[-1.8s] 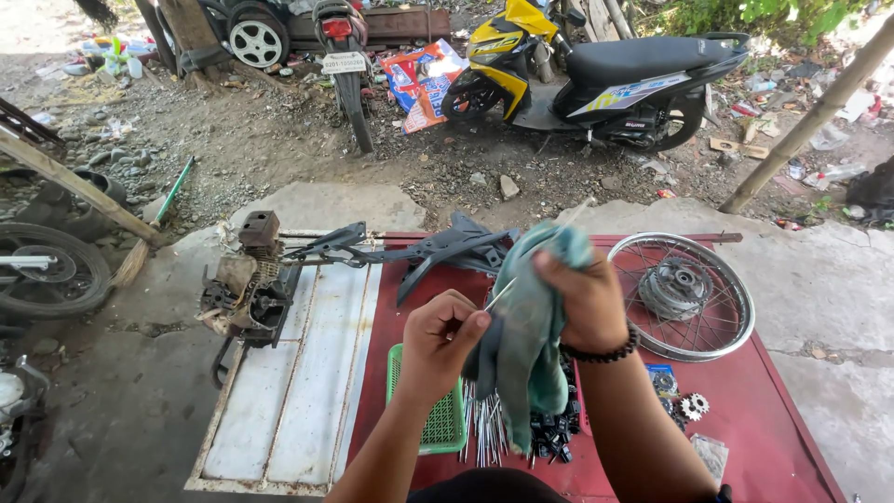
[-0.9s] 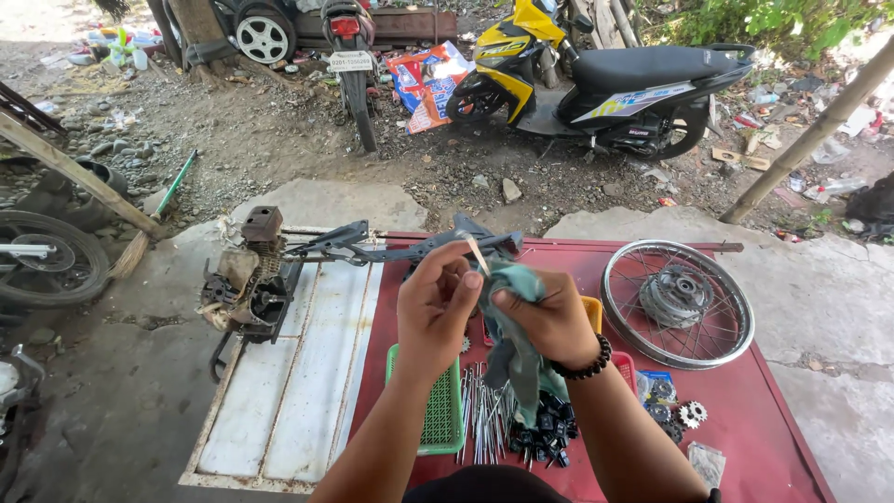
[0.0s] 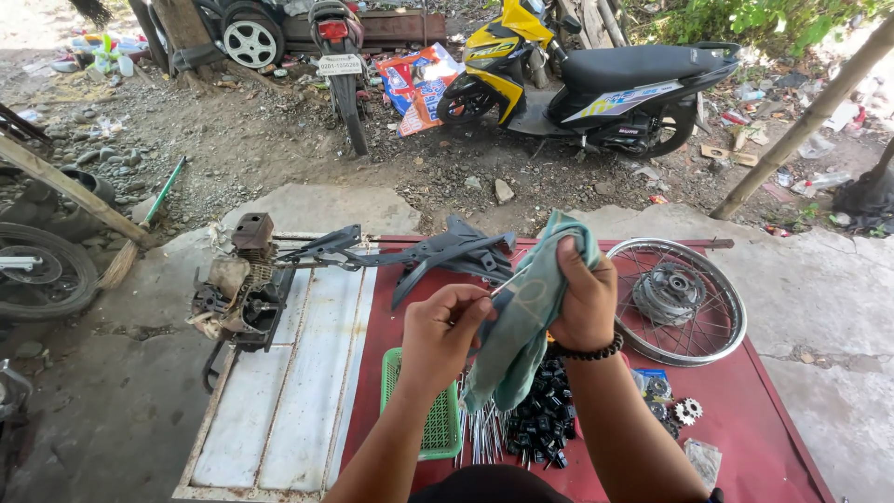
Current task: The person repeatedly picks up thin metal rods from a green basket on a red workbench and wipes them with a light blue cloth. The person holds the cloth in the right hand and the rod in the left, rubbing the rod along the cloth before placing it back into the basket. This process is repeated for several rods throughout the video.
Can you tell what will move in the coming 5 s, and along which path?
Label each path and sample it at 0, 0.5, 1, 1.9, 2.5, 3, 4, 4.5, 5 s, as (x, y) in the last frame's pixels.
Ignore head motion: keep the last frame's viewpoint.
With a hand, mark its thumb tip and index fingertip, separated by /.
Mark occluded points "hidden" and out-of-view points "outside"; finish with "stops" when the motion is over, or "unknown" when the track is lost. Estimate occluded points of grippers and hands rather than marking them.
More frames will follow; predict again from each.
light blue cloth: (525, 310) (537, 309) (540, 305) (516, 321) (529, 328) (578, 322) (493, 321) (447, 339) (476, 337)
thin metal spoke rod: (522, 271) (529, 281) (550, 259) (535, 259) (543, 272) (572, 286) (499, 272) (472, 271) (483, 272)
left hand: (488, 303)/(489, 301) (502, 306)/(507, 306) (497, 305)/(508, 299) (476, 302)/(494, 318) (477, 317)/(498, 333) (510, 331)/(530, 339) (423, 310)/(443, 319) (403, 308)/(418, 314) (404, 292)/(421, 318)
right hand: (571, 236)/(559, 256) (585, 237)/(565, 264) (589, 225)/(573, 253) (545, 248)/(539, 276) (562, 261)/(554, 285) (639, 241)/(623, 274) (541, 255)/(533, 276) (469, 282)/(477, 301) (521, 255)/(518, 272)

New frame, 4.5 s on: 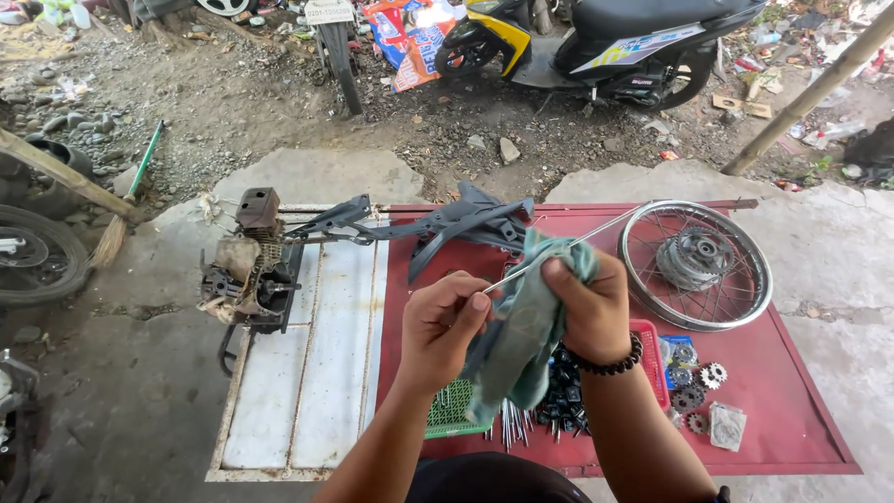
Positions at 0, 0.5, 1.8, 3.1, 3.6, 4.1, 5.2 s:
light blue cloth: (525, 321) (552, 317) (600, 302) (619, 304) (575, 359) (556, 366) (508, 350)
thin metal spoke rod: (559, 251) (558, 249) (636, 230) (585, 262) (528, 272) (493, 293) (417, 366)
left hand: (485, 295)/(499, 299) (475, 275)/(490, 300) (577, 293)/(580, 293) (543, 289)/(540, 288) (497, 259)/(494, 253) (487, 290)/(481, 270) (431, 376)/(424, 375)
right hand: (546, 262)/(554, 281) (598, 229)/(595, 248) (609, 248)/(624, 253) (636, 226)/(637, 237) (570, 299)/(576, 306) (555, 309)/(552, 317) (519, 329)/(517, 335)

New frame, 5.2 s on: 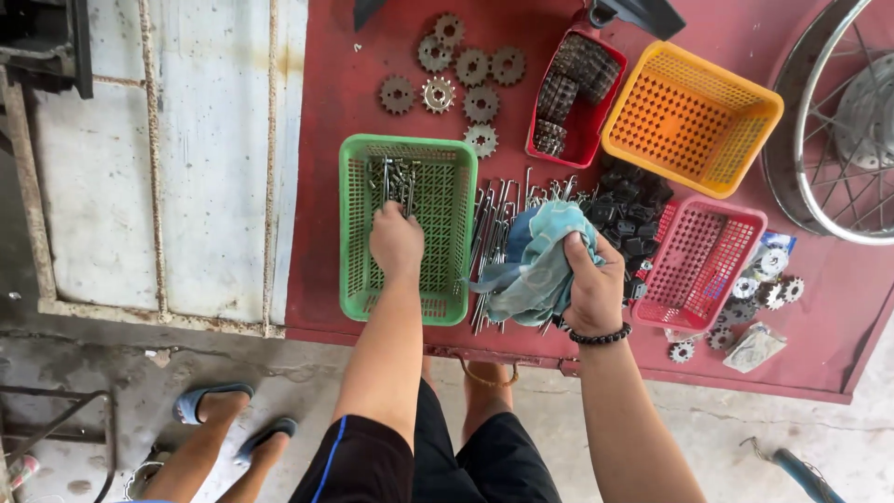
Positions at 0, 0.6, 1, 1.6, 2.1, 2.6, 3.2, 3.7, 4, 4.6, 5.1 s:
light blue cloth: (539, 260) (565, 256) (576, 257) (754, 309) hidden outside outside outside outside hidden outside
thin metal spoke rod: hidden hidden hidden (807, 177) hidden outside outside outside hidden hidden hidden
left hand: (409, 218)/(398, 213) (507, 193)/(506, 195) (512, 194)/(507, 200) (780, 202)/(799, 189) unknown
right hand: (572, 229)/(564, 235) (598, 230)/(588, 235) (610, 235)/(601, 243) (867, 238)/(824, 266) unknown

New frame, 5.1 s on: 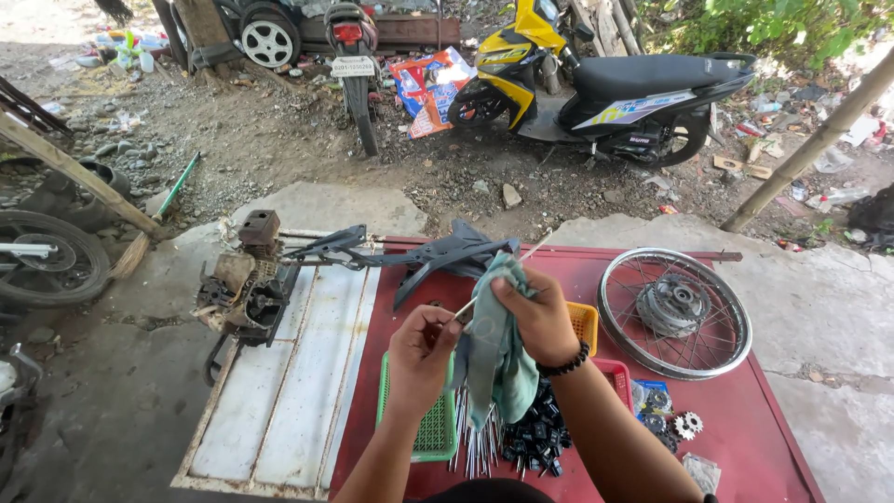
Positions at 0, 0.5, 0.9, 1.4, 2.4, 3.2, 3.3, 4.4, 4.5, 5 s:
light blue cloth: (497, 342) (511, 324) (514, 325) (508, 326) (507, 340) (506, 329) (502, 343) (513, 340) (509, 337) (510, 330)
thin metal spoke rod: (497, 281) (495, 290) (499, 282) (498, 287) (514, 273) (512, 284) (516, 275) stops
left hand: (456, 327)/(456, 322) (443, 319)/(454, 336) (453, 325)/(451, 320) (456, 318)/(465, 336) (474, 318)/(472, 324) (475, 330)/(469, 328) (479, 327)/(478, 330) (472, 322)/(483, 350) (474, 323)/(481, 345) (477, 326)/(484, 327)
right hand: (497, 285)/(492, 290) (545, 261)/(538, 269) (535, 264)/(531, 271) (542, 260)/(535, 262) (500, 281)/(507, 291) (521, 282)/(517, 283) (502, 299)/(496, 301) (517, 285)/(509, 280) (518, 283)/(511, 276) (521, 280)/(520, 275)

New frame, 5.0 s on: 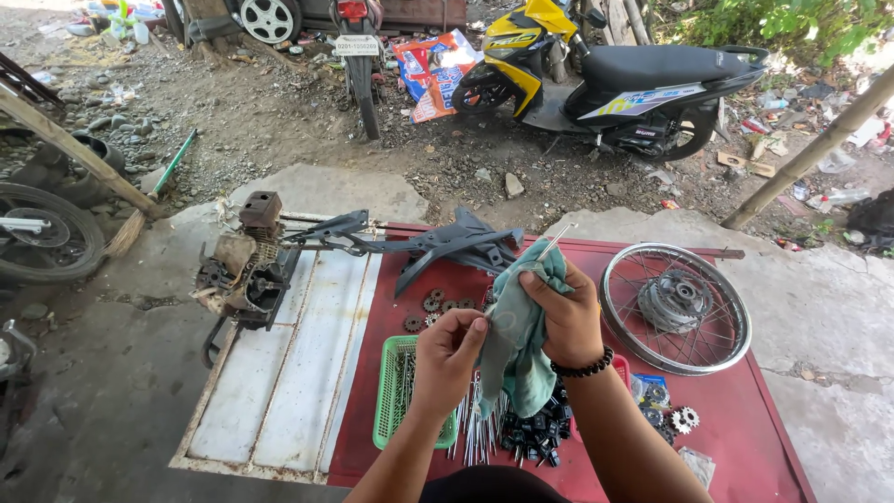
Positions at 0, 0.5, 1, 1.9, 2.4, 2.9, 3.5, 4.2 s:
light blue cloth: (517, 330) (524, 332) (522, 336) (525, 337) (528, 330) (529, 339) (518, 354) (520, 333)
thin metal spoke rod: (525, 272) (526, 280) (526, 283) (557, 264) (526, 282) (521, 288) (546, 272) (520, 279)
left hand: (482, 325)/(489, 325) (485, 331)/(491, 334) (485, 335)/(488, 334) (468, 321)/(480, 349) (477, 333)/(471, 331) (470, 324)/(473, 332) (485, 316)/(487, 322) (473, 315)/(472, 319)
right hand: (529, 278)/(528, 274) (544, 270)/(543, 269) (551, 271)/(544, 273) (549, 279)/(541, 280) (555, 269)/(551, 271) (570, 261)/(564, 263) (505, 307)/(515, 311) (555, 253)/(553, 268)

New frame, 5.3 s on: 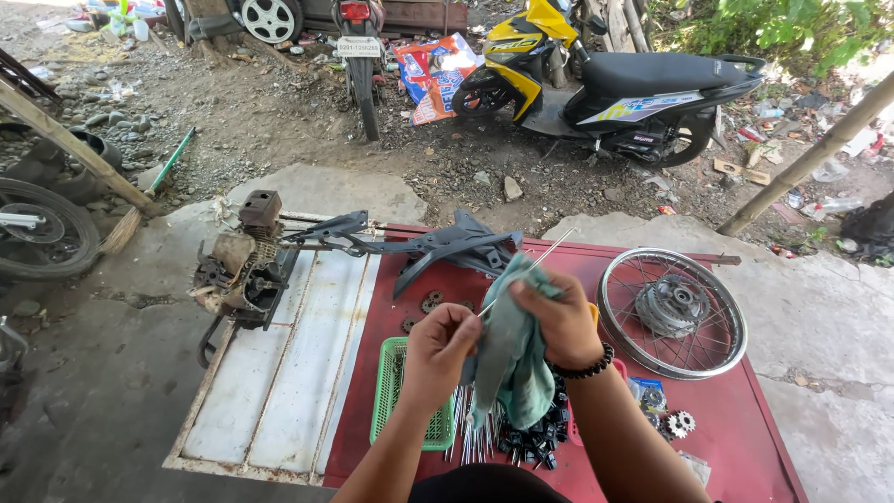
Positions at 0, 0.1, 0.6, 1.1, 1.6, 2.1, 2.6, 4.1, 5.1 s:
light blue cloth: (511, 342) (516, 335) (519, 325) (525, 324) (507, 353) (506, 351) (518, 337) (495, 353) (518, 338)
left hand: (473, 316)/(478, 332) (465, 316)/(479, 338) (477, 318)/(477, 329) (476, 319)/(482, 341) (481, 321)/(476, 330) (473, 307)/(481, 335) (466, 309)/(476, 333) (462, 300)/(481, 339) (478, 312)/(479, 317)
right hand: (512, 284)/(521, 289) (559, 255)/(554, 268) (525, 268)/(532, 276) (563, 247)/(558, 263) (496, 296)/(508, 298) (505, 286)/(512, 288) (556, 258)/(553, 270) (504, 282)/(507, 291) (537, 262)/(538, 277)

